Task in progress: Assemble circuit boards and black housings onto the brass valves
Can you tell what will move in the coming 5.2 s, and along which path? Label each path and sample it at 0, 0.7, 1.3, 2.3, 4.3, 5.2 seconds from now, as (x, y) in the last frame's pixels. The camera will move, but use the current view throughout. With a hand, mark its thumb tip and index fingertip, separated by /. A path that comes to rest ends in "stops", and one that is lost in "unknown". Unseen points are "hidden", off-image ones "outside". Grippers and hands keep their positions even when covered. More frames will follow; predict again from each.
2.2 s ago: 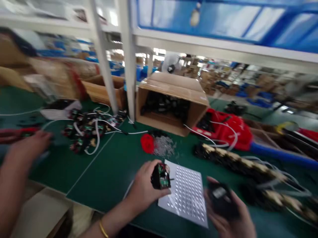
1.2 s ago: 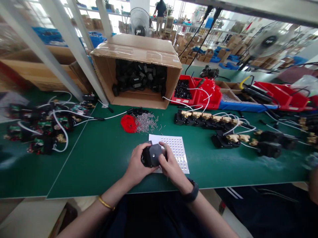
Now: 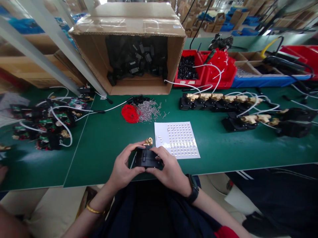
brass valve with circuit board and white cable: (147, 155) (169, 137) (168, 148) (167, 147) (157, 143) (166, 145)
black housing cover: (147, 161) (170, 144) (167, 153) (167, 153) hidden (167, 152)
left hand: (147, 168)/(144, 148) (117, 137)/(127, 140) (150, 113)/(151, 114) (160, 139)/(160, 139) (152, 116)/(149, 118) (159, 156)/(160, 157)
right hand: (147, 169)/(148, 153) (175, 146)/(172, 135) (180, 139)/(176, 138) (177, 141)/(175, 139) (162, 112)/(165, 115) (178, 155)/(177, 156)

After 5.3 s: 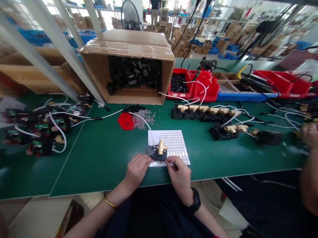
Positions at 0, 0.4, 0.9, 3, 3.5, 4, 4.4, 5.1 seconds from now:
brass valve with circuit board and white cable: (158, 151) (160, 151) (158, 152) hidden (209, 134) stops
brass valve with circuit board and white cable: (41, 147) (41, 147) (41, 147) outside (115, 177) (152, 142) (145, 153) (146, 145)
black tweezers: (173, 165) (171, 167) (175, 160) hidden (131, 159) hidden hidden hidden
left hand: (151, 162)/(153, 162) (154, 160)/(151, 161) (147, 158)/(139, 153) outside (102, 219)/(103, 169) (81, 170)/(86, 169) (152, 164)/(139, 143) (157, 169)/(152, 144)
right hand: (169, 162)/(167, 162) (167, 165)/(164, 164) (166, 162)/(171, 145) unknown

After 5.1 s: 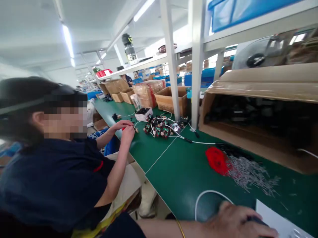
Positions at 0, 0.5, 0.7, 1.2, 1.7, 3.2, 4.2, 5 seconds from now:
brass valve with circuit board and white cable: (256, 223) (245, 219) outside outside outside (245, 229) (245, 226) (243, 219)
left hand: outside/(281, 237) outside/(255, 213) outside outside outside outside/(240, 209) outside/(241, 207) outside/(249, 219)

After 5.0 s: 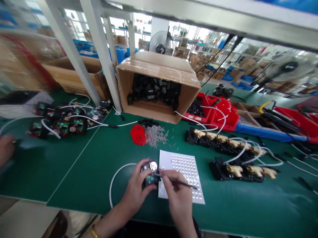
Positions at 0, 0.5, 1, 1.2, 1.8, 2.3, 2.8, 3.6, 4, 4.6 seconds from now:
brass valve with circuit board and white cable: (151, 173) (152, 174) (154, 174) (151, 173) (167, 183) (166, 181) (155, 175) (165, 182) (160, 181) (161, 180)
black housing cover: hidden hidden (182, 150) (193, 179) (186, 179) (170, 184) (158, 176) (164, 191) (157, 188) (157, 189)
black tweezers: (176, 181) (188, 162) (197, 148) (214, 186) hidden hidden (173, 182) hidden hidden (181, 141)
right hand: (166, 179)/(165, 179) (161, 103)/(163, 101) (188, 149)/(191, 156) (204, 184)/(205, 189) (194, 171)/(180, 171) (175, 182)/(173, 168) (159, 187)/(159, 177) (175, 194)/(170, 179) (177, 196)/(166, 187) (182, 149)/(180, 149)

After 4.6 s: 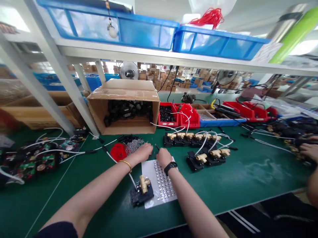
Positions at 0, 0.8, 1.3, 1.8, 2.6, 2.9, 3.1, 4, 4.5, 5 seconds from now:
brass valve with circuit board and white cable: (143, 190) (144, 187) (144, 183) (143, 191) (141, 196) stops
black housing cover: (143, 198) (143, 198) (143, 198) (143, 198) (143, 198) (143, 198) (143, 198) (139, 205) (139, 203) (139, 202)
black tweezers: (158, 148) (157, 170) (154, 177) (153, 183) (161, 160) (153, 146) (153, 147) (152, 216) (151, 214) (152, 232)
right hand: (159, 156)/(159, 155) (154, 180)/(151, 179) (153, 184)/(147, 183) (153, 186)/(147, 188) (156, 163)/(156, 166) (155, 152)/(154, 151) (156, 154)/(154, 153) (151, 213)/(146, 218) (151, 211)/(146, 217) (154, 220)/(147, 211)

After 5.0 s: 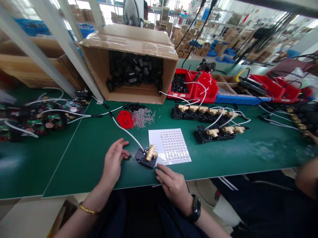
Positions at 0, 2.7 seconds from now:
right hand: (162, 176)/(155, 169) (196, 172)/(191, 167)

